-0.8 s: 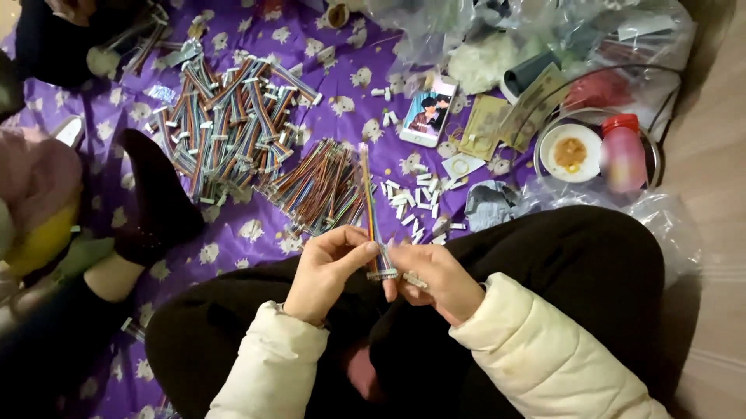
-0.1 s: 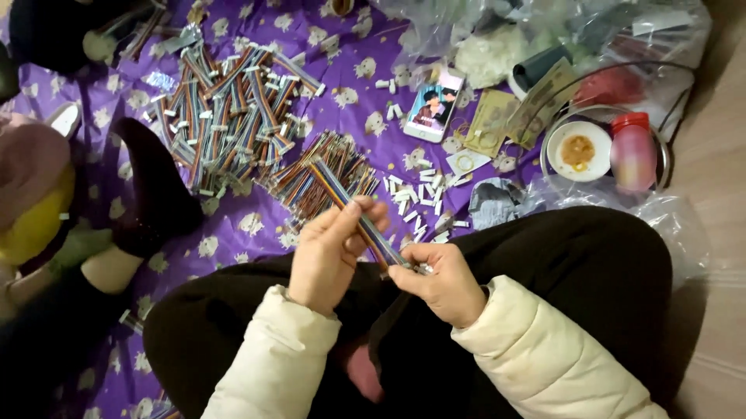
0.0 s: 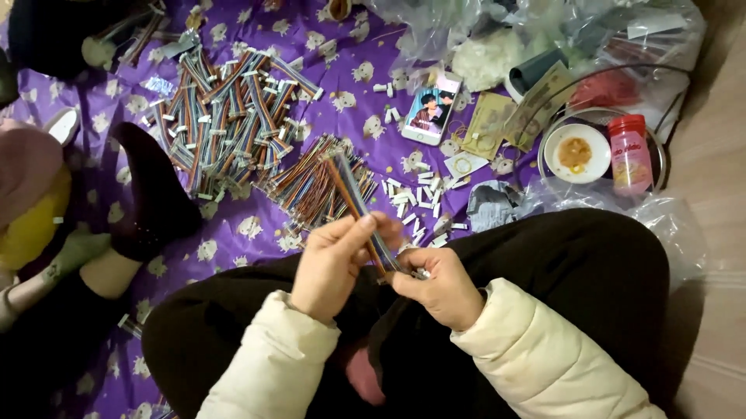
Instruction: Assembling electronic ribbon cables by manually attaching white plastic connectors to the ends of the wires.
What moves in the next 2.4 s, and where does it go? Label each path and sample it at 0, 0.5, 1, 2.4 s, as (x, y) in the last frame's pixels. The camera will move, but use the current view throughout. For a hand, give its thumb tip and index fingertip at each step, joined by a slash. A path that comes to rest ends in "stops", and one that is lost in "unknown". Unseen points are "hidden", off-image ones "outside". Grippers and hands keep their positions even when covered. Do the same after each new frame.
multicolored ribbon cable: (361, 218) (377, 282) (384, 289) (388, 295)
small white plastic connector: (422, 275) hidden hidden (403, 235)
left hand: (366, 208)/(379, 210) (387, 236)/(391, 242) (415, 258)/(413, 268) (421, 254)/(420, 267)
right hand: (389, 279)/(395, 284) (408, 228)/(406, 251) (411, 228)/(419, 257) (413, 230)/(413, 246)

